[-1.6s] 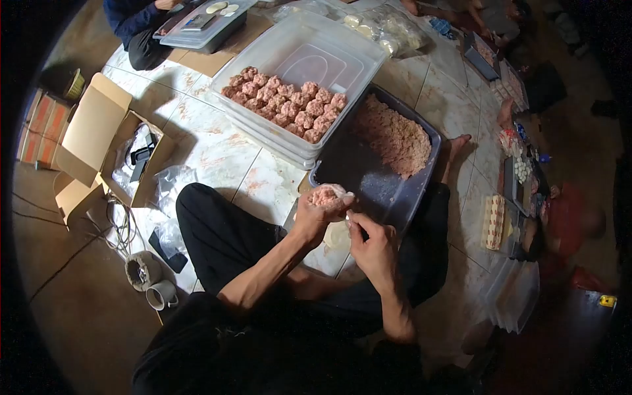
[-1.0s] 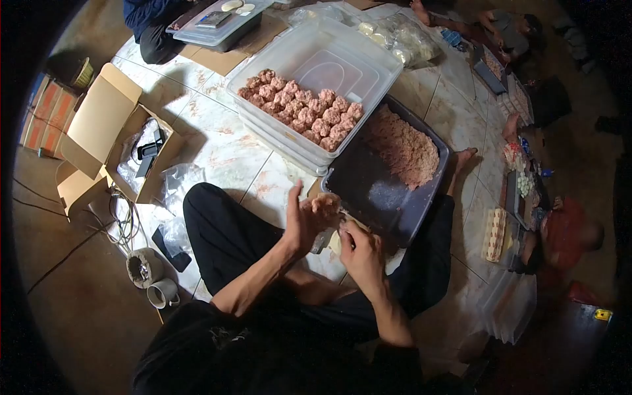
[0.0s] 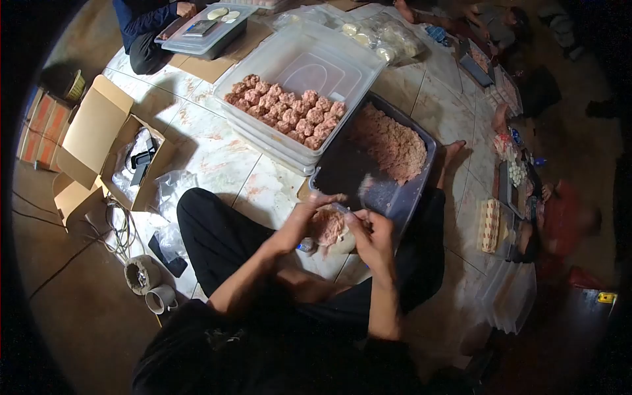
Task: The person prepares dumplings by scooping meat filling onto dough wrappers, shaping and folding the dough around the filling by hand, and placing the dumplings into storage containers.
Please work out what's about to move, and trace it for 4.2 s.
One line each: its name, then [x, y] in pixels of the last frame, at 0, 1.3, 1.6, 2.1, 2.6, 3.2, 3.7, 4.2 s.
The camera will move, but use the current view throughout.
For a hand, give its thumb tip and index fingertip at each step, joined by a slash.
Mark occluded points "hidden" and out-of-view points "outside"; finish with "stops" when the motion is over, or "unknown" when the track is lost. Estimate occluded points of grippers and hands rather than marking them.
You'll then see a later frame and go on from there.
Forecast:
metal fork with blue handle: [363, 205] [358, 220] [358, 228] [367, 222] [357, 225] [352, 228] [404, 129] [381, 197]
meat-filled dumpling: [329, 225] [319, 212] [318, 197] [332, 211] [326, 207] [337, 208] [326, 212] [310, 203]
left hand: [314, 189]/[341, 202] [338, 222]/[331, 205] [354, 227]/[335, 183] [347, 232]/[339, 207] [357, 234]/[341, 209] [335, 214]/[332, 201] [356, 229]/[344, 213] [329, 214]/[317, 207]
right hand: [349, 214]/[350, 219] [376, 236]/[374, 228] [372, 244]/[370, 232] [380, 240]/[379, 232] [364, 253]/[362, 239] [360, 242]/[364, 239] [411, 141]/[412, 135] [397, 207]/[399, 209]

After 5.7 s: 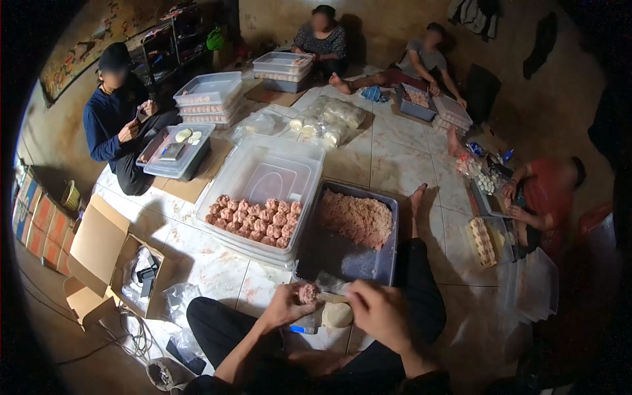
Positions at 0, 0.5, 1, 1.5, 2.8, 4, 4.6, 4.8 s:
metal fork with blue handle: [334, 297] [332, 277] [377, 210] [341, 302] hidden [356, 273] stops
meat-filled dumpling: [307, 293] [310, 266] [327, 289] [317, 298] [238, 288] hidden [292, 310] [303, 316]
left hand: [317, 299]/[311, 292] [319, 276]/[317, 260] [344, 297]/[331, 293] [325, 307]/[320, 302] [248, 276]/[242, 279] [299, 306]/[286, 292] [252, 290]/[261, 293] [256, 290]/[264, 294]
right hand: [349, 296]/[353, 293] [349, 286]/[355, 286] [373, 217]/[376, 215] [345, 305]/[345, 304] [344, 270]/[341, 260] [236, 182]/[262, 188] [272, 247]/[267, 231] [302, 325]/[299, 311]

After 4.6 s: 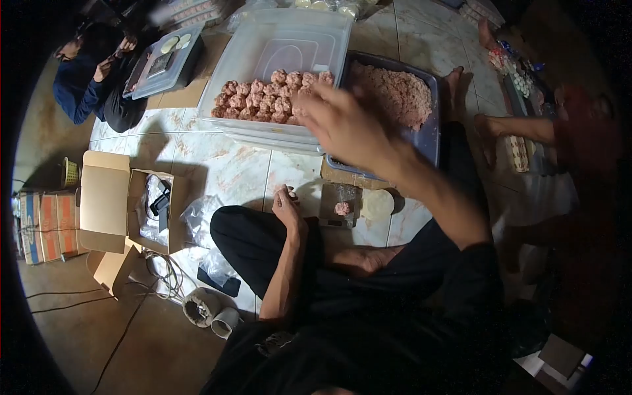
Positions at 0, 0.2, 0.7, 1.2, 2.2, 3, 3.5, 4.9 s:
metal fork with blue handle: [399, 156] [399, 156] hidden hidden hidden hidden [392, 139] [353, 178]
meat-filled dumpling: [342, 208] [345, 210] [299, 109] [281, 91] [263, 75] stops
round wrapper with meat filling: hidden hidden hidden hidden hidden [331, 204] [336, 184] [327, 180]
left hand: [279, 186]/[290, 187] [284, 185]/[294, 188] [287, 187]/[295, 191] [291, 187]/[299, 193] [382, 213]/[386, 208] [320, 190]/[330, 188] [322, 174]/[331, 169] [285, 168]/[329, 164]
right hand: [307, 126]/[298, 107] [343, 221]/[338, 204] [310, 114]/[298, 98] [230, 76]/[253, 73] [418, 126]/[416, 128] [398, 134]/[402, 133] [404, 143]/[403, 136] [358, 192]/[352, 183]

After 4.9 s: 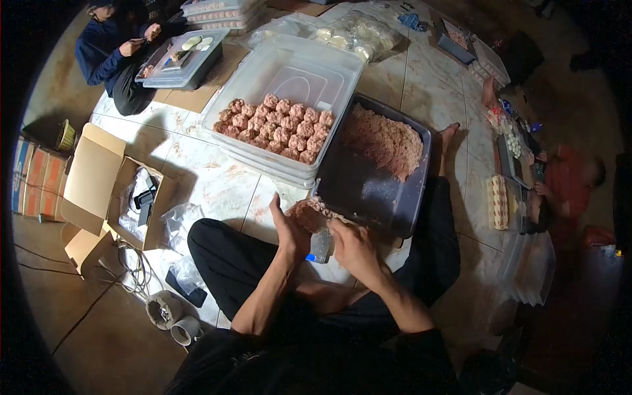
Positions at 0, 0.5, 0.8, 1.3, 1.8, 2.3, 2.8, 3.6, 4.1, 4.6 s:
metal fork with blue handle: [334, 217] [360, 194] [378, 208] [356, 219] [355, 230] [378, 215] [349, 228] [351, 223] [350, 225] [383, 194]
round wrapper with meat filling: [308, 215] [334, 234] [325, 203] [327, 210] [327, 222] [320, 208] [332, 214] [327, 216] [328, 217] [315, 222]
left hand: [272, 196]/[314, 200] [319, 224]/[337, 222] [342, 206]/[338, 195] [358, 224]/[341, 200] [349, 233]/[339, 213] [346, 221]/[328, 205] [336, 215]/[326, 208] [335, 223]/[330, 207] [337, 225]/[332, 215] [335, 224]/[320, 228]
right hand: [336, 231]/[332, 223] [353, 208]/[355, 213] [372, 208]/[370, 206] [370, 236]/[368, 228] [359, 239]/[357, 233] [385, 233]/[385, 229] [360, 233]/[363, 233] [359, 231]/[365, 234] [360, 234]/[362, 236] [394, 205]/[394, 204]

